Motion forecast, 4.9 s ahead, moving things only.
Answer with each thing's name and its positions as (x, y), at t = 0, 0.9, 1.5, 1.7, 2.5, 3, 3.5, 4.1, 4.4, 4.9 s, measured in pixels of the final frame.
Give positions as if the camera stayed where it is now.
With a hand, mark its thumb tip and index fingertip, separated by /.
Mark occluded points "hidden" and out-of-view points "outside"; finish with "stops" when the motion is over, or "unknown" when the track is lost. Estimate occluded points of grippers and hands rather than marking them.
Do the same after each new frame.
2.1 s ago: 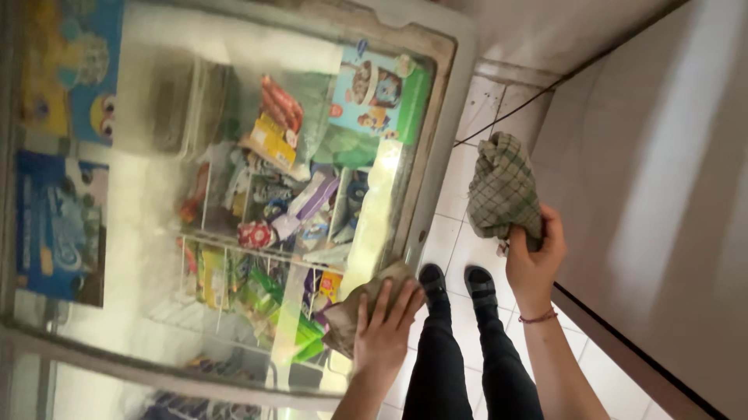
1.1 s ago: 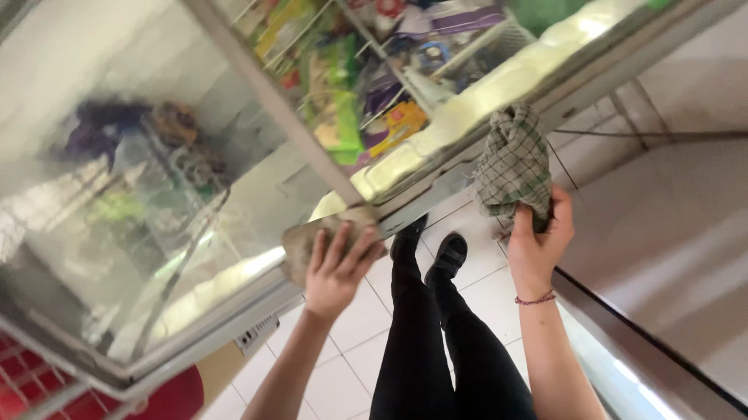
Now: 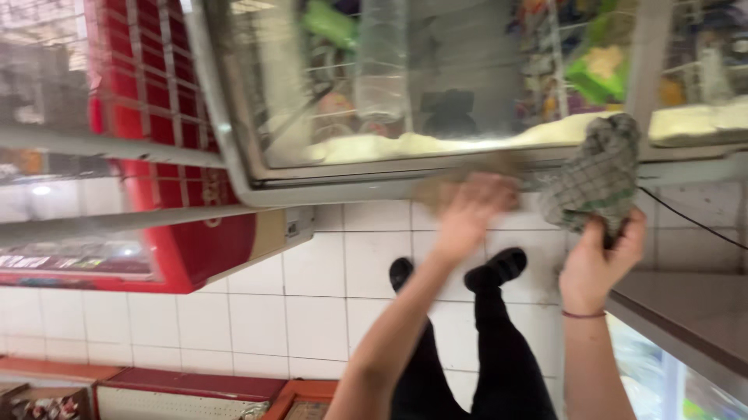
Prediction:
brown folded cloth: (465, 187) (286, 224) (336, 225) (362, 211) (437, 174) (518, 201) (567, 203) (655, 182) (677, 187) (698, 207)
green-grey checkered cloth: (591, 177) (304, 276) (227, 215) (246, 192) (301, 85) (367, 104) (426, 107) (529, 80) (575, 87) (603, 145)
left hand: (493, 216)/(505, 193) (273, 271)/(262, 248) (245, 227)/(222, 206) (294, 212)/(251, 179) (312, 116)/(319, 84) (385, 123)/(407, 95) (437, 126)/(474, 105) (532, 117)/(576, 78) (615, 96)/(623, 84) (617, 175)/(673, 155)
right hand: (596, 216)/(607, 201) (314, 275)/(298, 252) (341, 252)/(338, 224) (369, 239)/(369, 211) (453, 190)/(457, 165) (532, 218)/(546, 193) (582, 219)/(599, 196) (673, 199)/(703, 174) (698, 200)/(728, 176) (723, 218)/outside

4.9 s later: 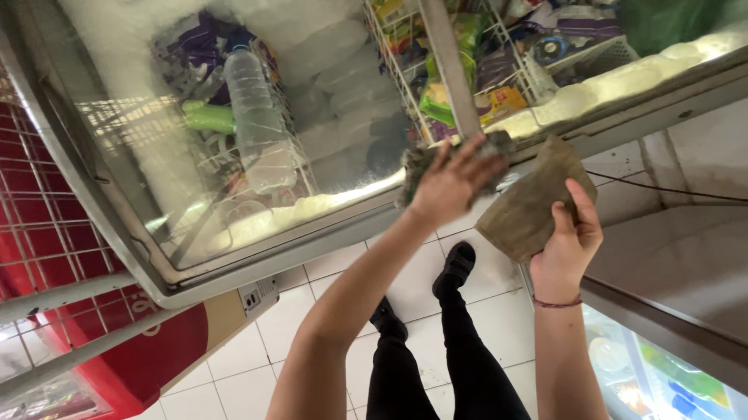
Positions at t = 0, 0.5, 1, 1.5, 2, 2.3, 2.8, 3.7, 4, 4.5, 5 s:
brown folded cloth: (535, 201) (530, 206) (425, 250) (341, 274) (338, 280) (435, 265) (564, 224) (722, 147) outside outside outside
green-grey checkered cloth: (453, 166) (435, 191) (244, 274) (275, 255) (242, 269) (367, 212) (514, 134) (623, 71) (721, 7) outside (614, 116)
left hand: (475, 187)/(505, 161) (460, 216)/(485, 196) (267, 270)/(252, 250) (298, 263)/(300, 240) (277, 275)/(256, 245) (391, 229)/(410, 203) (545, 162)/(571, 105) (647, 103)/(684, 41) (733, 48)/outside outside (628, 153)/(663, 134)
right hand: (554, 205)/(568, 181) (551, 209)/(562, 183) (441, 252)/(442, 229) (354, 272)/(351, 251) (352, 279)/(350, 260) (450, 271)/(456, 252) (580, 234)/(595, 218) (735, 155)/outside outside outside outside

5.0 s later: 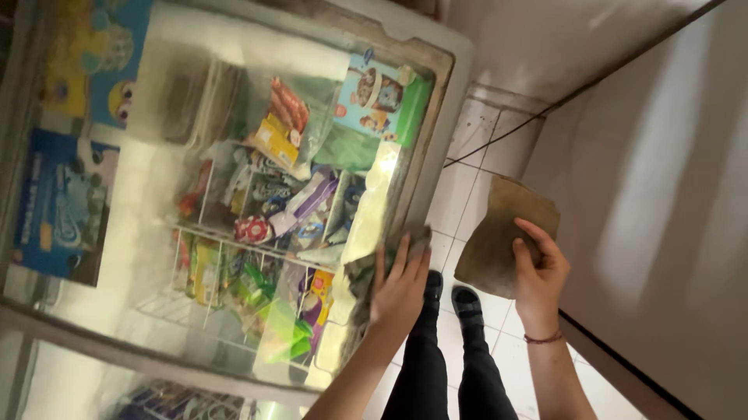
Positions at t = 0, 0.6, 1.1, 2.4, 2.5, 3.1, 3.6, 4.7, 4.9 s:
brown folded cloth: (506, 236) (466, 302) (444, 382) outside outside outside outside outside outside
green-grey checkered cloth: (383, 271) (365, 359) (364, 338) outside outside outside outside outside outside
left hand: (420, 281)/(426, 246) (387, 365)/(388, 336) (399, 320)/(383, 304) outside outside outside outside outside outside
right hand: (517, 241)/(517, 223) (473, 302)/(465, 287) (449, 373)/(433, 360) outside outside outside outside outside outside

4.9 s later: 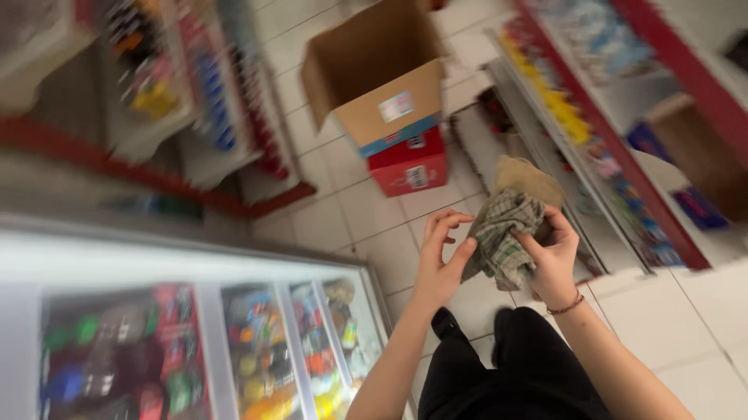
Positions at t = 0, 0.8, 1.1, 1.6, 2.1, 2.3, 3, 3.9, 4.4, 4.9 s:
brown folded cloth: (528, 184) outside outside outside (540, 98) (445, 68) (298, 39) outside outside outside
green-grey checkered cloth: (505, 236) outside outside outside (523, 131) (416, 95) (263, 50) outside outside outside
green spray bottle: hidden outside outside outside (443, 134) (367, 132) (230, 77) outside outside outside
left hand: (472, 243)/(469, 222) outside outside (710, 179)/(713, 170) (460, 150)/(448, 143) (382, 143)/(372, 142) (247, 84)/(243, 88) outside outside outside
right hand: (515, 232)/(525, 213) outside outside (719, 250)/outside (525, 143)/(533, 125) (438, 105)/(443, 89) (300, 68)/(303, 56) outside outside outside

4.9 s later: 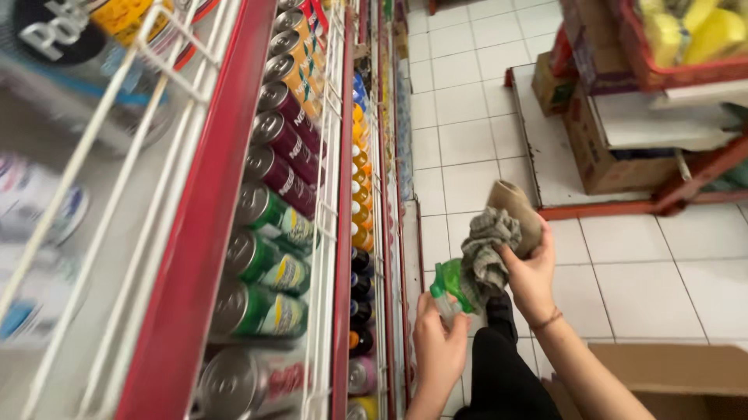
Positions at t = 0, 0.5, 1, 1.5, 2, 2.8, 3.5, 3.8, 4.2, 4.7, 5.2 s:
brown folded cloth: (515, 210) (547, 91) (630, 52) (721, 21) hidden hidden hidden hidden hidden hidden hidden
green-grey checkered cloth: (489, 251) (527, 95) (599, 29) outside (679, 11) outside hidden hidden hidden hidden hidden
green spray bottle: (451, 288) (488, 121) (552, 58) outside (595, 7) outside outside (434, 17) (421, 61) (429, 135) (435, 238)
left hand: (462, 313)/(453, 298) (492, 128)/(487, 122) (545, 59)/(548, 59) outside (593, 4)/(596, 8) outside outside outside (391, 23)/(381, 43) (395, 112)/(375, 130) (392, 235)/(391, 253)
right hand: (495, 240)/(527, 208) (538, 113)/(562, 99) (608, 72)/(638, 62) (693, 27)/(712, 43) (687, 70)/(690, 83) outside outside (452, 48)/(416, 40) (435, 84)/(402, 70) (458, 157)/(412, 153) (470, 246)/(414, 253)

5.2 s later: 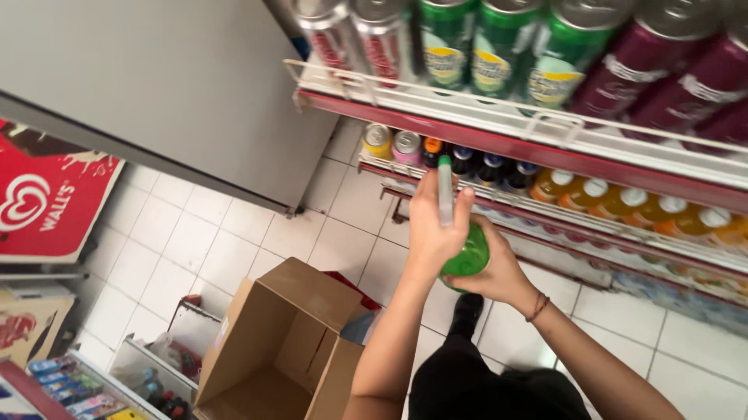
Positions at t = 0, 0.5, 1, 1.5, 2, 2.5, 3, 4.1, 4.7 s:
green spray bottle: (462, 241) (366, 219) (351, 148) (569, 180) outside outside hidden hidden outside
left hand: (471, 189)/(454, 184) (342, 156)/(341, 160) (318, 35)/(293, 38) (684, 86)/(595, 57) outside unknown
right hand: (447, 278)/(462, 217) (368, 253)/(367, 190) (355, 201)/(343, 104) (515, 231)/(547, 135) outside outside unknown

